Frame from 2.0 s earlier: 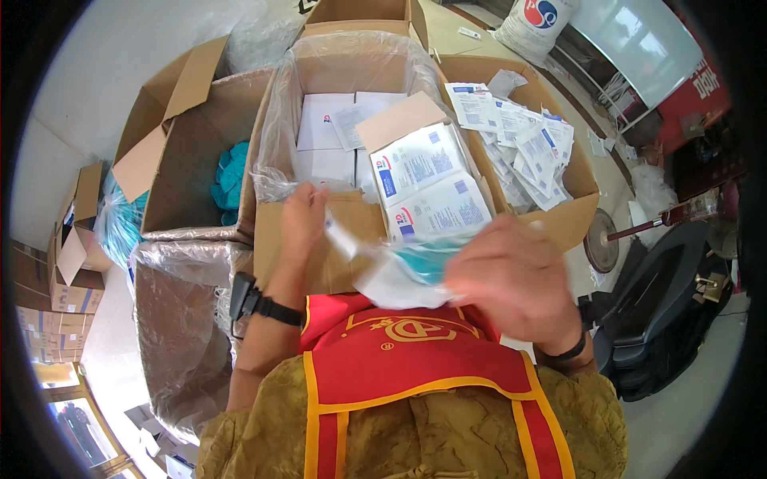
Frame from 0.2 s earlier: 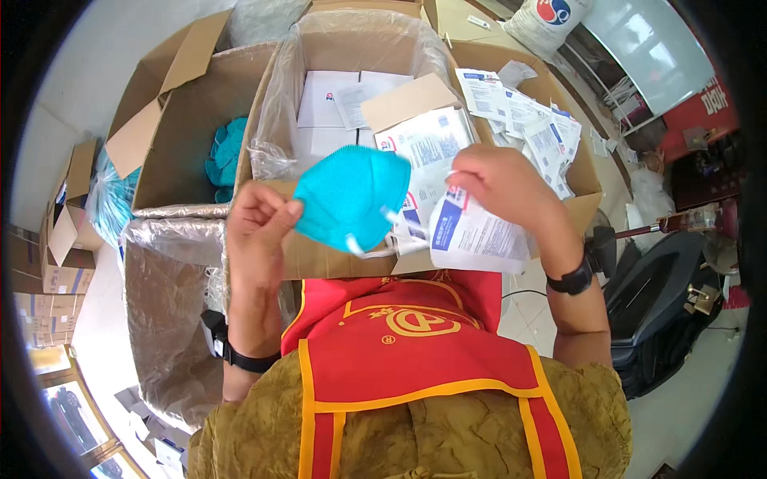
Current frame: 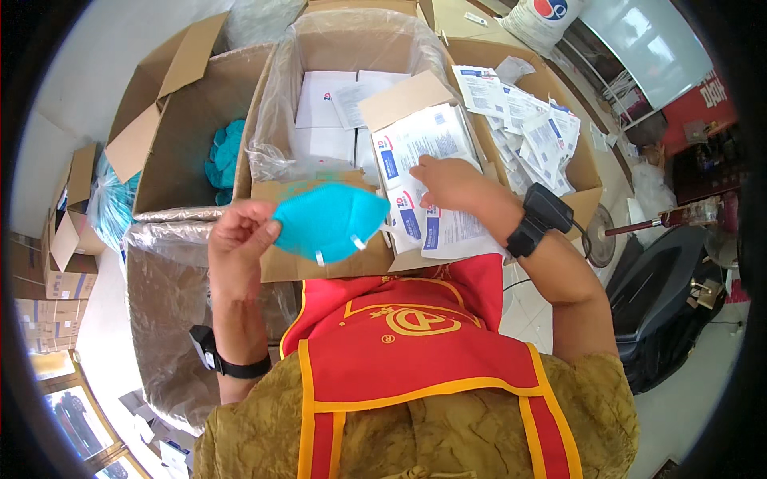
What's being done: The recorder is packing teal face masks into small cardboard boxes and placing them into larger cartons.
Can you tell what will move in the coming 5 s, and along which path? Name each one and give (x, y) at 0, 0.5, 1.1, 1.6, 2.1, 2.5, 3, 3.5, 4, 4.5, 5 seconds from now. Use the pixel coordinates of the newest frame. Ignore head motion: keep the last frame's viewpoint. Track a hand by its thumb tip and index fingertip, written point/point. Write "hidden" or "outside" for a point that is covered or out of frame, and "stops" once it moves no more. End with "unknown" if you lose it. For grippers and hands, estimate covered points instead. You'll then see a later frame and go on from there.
stack of teal face masks: (330, 222) (339, 283) (353, 254) (359, 314) (368, 320) (367, 324) (272, 231) (313, 271) (364, 270) (376, 250) (397, 277)
white printed mask packet: (463, 231) (477, 258) (442, 306) (479, 299) (471, 290) (445, 301) (489, 227) (471, 232) (477, 241) (490, 242) (472, 294)
white printed mask packet: (413, 216) (412, 235) (417, 252) (441, 286) (445, 264) (420, 276) hidden hidden hidden hidden hidden
white printed mask packet: hidden hidden (446, 208) (446, 208) (446, 208) (446, 208) (446, 208) (415, 219) (426, 225) (444, 212) (425, 237)
left hand: (274, 226)/(265, 209) (337, 199)/(341, 200) (351, 176)/(350, 190) (402, 257)/(413, 239) (409, 270)/(409, 259) (414, 279)/(420, 256) (242, 231)/(234, 222) (300, 184)/(305, 231) (390, 206)/(384, 189) (409, 195)/(407, 158) (410, 206)/(408, 212)
right hand: (425, 199)/(420, 180) (439, 208)/(443, 196) (434, 280)/(429, 273) (447, 251)/(453, 245) (453, 250)/(452, 243) (428, 266)/(425, 265) (452, 174)/(461, 168) (434, 200)/(435, 183) (447, 194)/(451, 187) (463, 190)/(471, 185) (428, 243)/(436, 236)

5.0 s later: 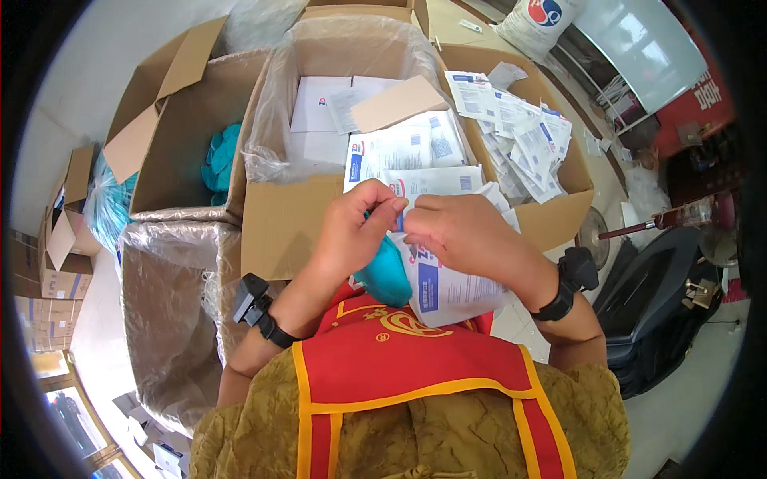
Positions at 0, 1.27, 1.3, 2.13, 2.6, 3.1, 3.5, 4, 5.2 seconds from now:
stack of teal face masks: (386, 274) (372, 308) (372, 308) (287, 246) (367, 273) (371, 284) (388, 289) (352, 267) (387, 248)
white printed mask packet: (460, 291) (453, 306) (453, 306) (465, 227) (470, 271) (460, 296) (444, 311) (473, 327) (528, 128)
white printed mask packet: (409, 228) (426, 266) (426, 267) hidden hidden hidden hidden hidden hidden
white printed mask packet: (437, 183) (437, 183) (437, 183) (437, 183) (400, 226) (410, 251) (433, 264) (469, 280) hidden
left hand: (398, 205)/(397, 211) (410, 278)/(415, 253) (409, 275)/(413, 250) (247, 200)/(250, 208) (394, 213)/(391, 208) (388, 230)/(387, 236) (411, 225)/(410, 235) (384, 211)/(386, 196) (372, 251)/(379, 236)
right hand: (417, 240)/(424, 234) (442, 264)/(444, 265) (438, 266)/(443, 268) (423, 174)/(425, 162) (426, 217)/(430, 207) (437, 247)/(439, 245) (451, 294)/(446, 282) (492, 312)/(493, 306) (583, 86)/(584, 86)

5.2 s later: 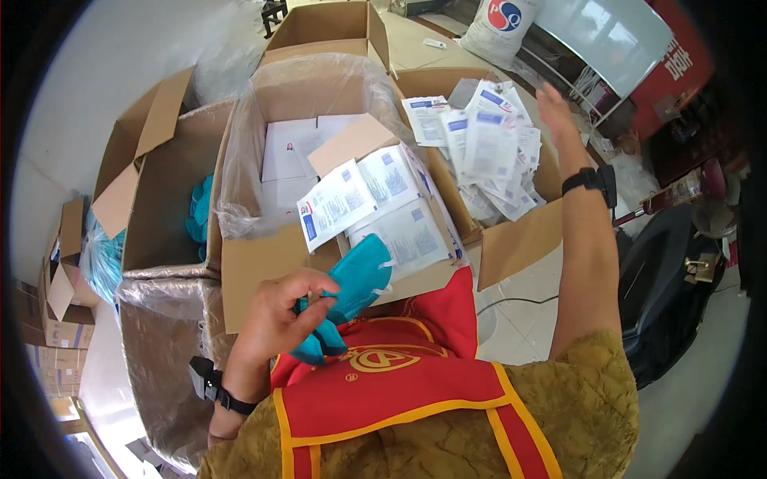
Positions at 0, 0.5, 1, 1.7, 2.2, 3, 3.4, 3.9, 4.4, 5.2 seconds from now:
stack of teal face masks: (339, 299) (302, 303) (276, 321) (292, 304) (308, 337) (296, 314) (307, 351) (281, 313) (284, 278) (328, 361)
white printed mask packet: (491, 141) (476, 139) (476, 139) (476, 139) (476, 139) (476, 139) (476, 139) hidden hidden hidden
white printed mask packet: (337, 204) (337, 204) (322, 215) (373, 268) (353, 278) (362, 288) (358, 311) (526, 139) (485, 187) (485, 187)
left hand: (327, 303)/(329, 290) (279, 270)/(275, 249) (230, 278)/(241, 286) (249, 235)/(261, 254) (312, 276)/(317, 273) (295, 252)/(290, 238) (328, 310)/(339, 287) (270, 268)/(273, 249) (219, 214)/(237, 199) (274, 406)/(295, 320)
right hand: (538, 88)/(541, 86) (354, 290)/(352, 268) (296, 215)/(291, 195) (374, 268)/(370, 255) (354, 268)/(354, 261) (359, 280)/(363, 277) (354, 288)/(340, 282) (532, 80)/(538, 68) (323, 249)/(321, 239) (365, 381)/(333, 319)

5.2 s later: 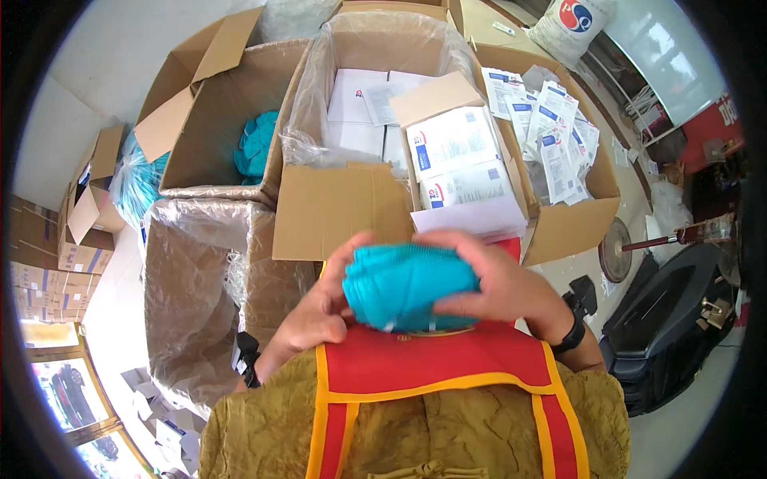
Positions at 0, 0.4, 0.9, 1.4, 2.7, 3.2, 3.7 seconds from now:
stack of teal face masks: (407, 287) (381, 148) (239, 48) (252, 164) (352, 301) (207, 215) (376, 268)
left hand: (345, 326)/(372, 243) (396, 207)/(382, 139) (225, 92)/(252, 71) (227, 199)/(287, 204) (306, 294)/(306, 266) (216, 236)/(208, 217) (346, 280)/(375, 266)
right hand: (438, 316)/(420, 245) (423, 181)/(397, 93) (419, 180)/(409, 182) (440, 221)/(437, 220) (571, 351)/(572, 335) (652, 233)/(649, 238) (485, 182)/(478, 204)

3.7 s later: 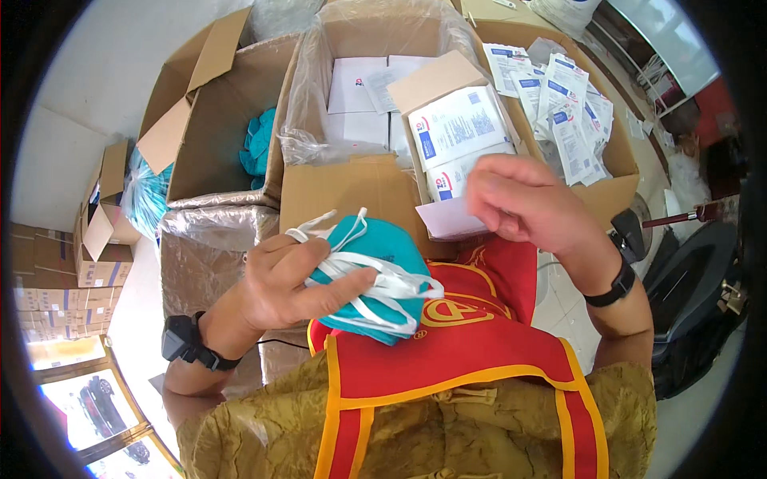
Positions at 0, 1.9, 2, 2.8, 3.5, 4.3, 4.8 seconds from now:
stack of teal face masks: (374, 278) (237, 106) (241, 99) (224, 84) (247, 77) (257, 91) (290, 82)
left hand: (345, 290)/(371, 278) (235, 141)/(262, 142) (238, 137)/(268, 136) (216, 111)/(244, 111) (221, 103)/(257, 93) (225, 116)/(268, 78) (241, 103)/(281, 65)
right hand: (488, 177)/(482, 203) (400, 133)/(363, 186) (391, 140)/(358, 192) (393, 260)/(380, 275) (397, 252)/(383, 276) (382, 216)/(371, 222) (368, 244)/(363, 253)

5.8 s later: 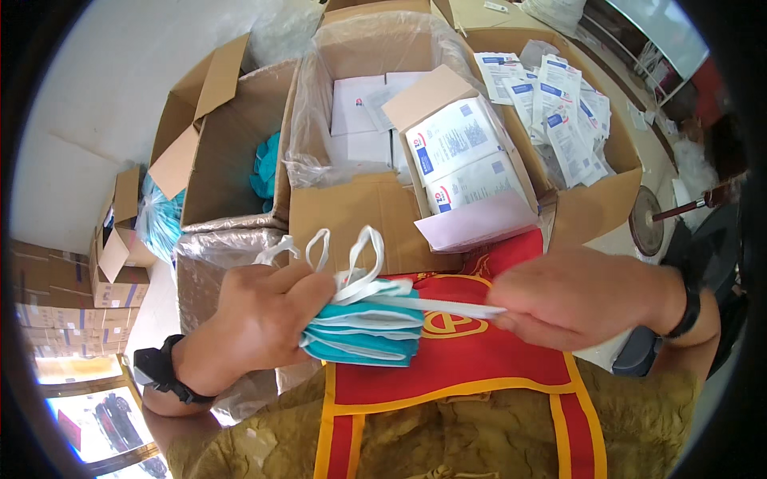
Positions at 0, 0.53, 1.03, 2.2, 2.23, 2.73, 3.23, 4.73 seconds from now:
stack of teal face masks: (362, 326) (248, 193) (280, 140) (390, 260) (395, 261) (295, 168) (419, 219) (394, 193)
left hand: (316, 310)/(313, 284) (223, 208)/(240, 163) (254, 151)/(291, 138) (348, 259)/(337, 235) (351, 256)/(339, 233) (276, 186)/(280, 154) (395, 238)/(396, 208) (353, 217)/(363, 188)
right hand: (511, 319)/(522, 309) (458, 173)/(447, 193) (377, 234)/(363, 277) (545, 320)/(542, 328) (550, 325)/(547, 333) (593, 290)/(583, 300) (590, 243)/(578, 236) (442, 279)/(431, 277)

